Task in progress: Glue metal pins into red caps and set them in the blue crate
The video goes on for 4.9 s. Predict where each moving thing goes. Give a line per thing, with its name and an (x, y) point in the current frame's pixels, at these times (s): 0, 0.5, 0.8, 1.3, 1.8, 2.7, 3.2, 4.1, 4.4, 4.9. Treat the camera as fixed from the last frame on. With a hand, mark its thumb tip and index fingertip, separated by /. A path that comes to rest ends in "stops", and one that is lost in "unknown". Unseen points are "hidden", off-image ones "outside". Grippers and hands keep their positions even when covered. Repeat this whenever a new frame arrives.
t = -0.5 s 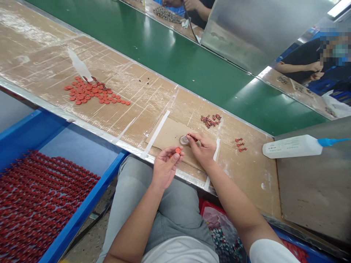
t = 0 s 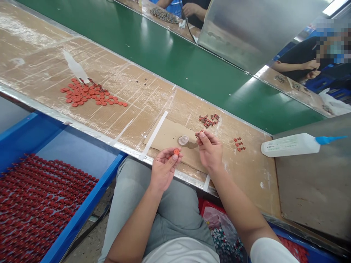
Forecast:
round red cap: (177, 152) (184, 153) (185, 154) (182, 153) (180, 153) (182, 154) (183, 156) (186, 158) (186, 157) (183, 156)
small reddish metal pin: (198, 135) (201, 143) (194, 149) (189, 152) (187, 152) (187, 153) (189, 155) (192, 156) (192, 155) (189, 154)
left hand: (177, 156)/(175, 149) (182, 156)/(182, 150) (183, 156)/(183, 150) (181, 156)/(181, 151) (180, 155)/(180, 151) (182, 159)/(181, 152) (183, 160)/(183, 153) (188, 164)/(186, 160) (187, 163)/(185, 159) (185, 161)/(182, 157)
right hand: (200, 136)/(201, 132) (201, 145)/(201, 142) (194, 154)/(196, 147) (189, 158)/(192, 151) (187, 158)/(190, 151) (187, 159)/(190, 152) (188, 162)/(191, 155) (189, 160)/(194, 158) (189, 160)/(194, 154) (187, 160)/(192, 150)

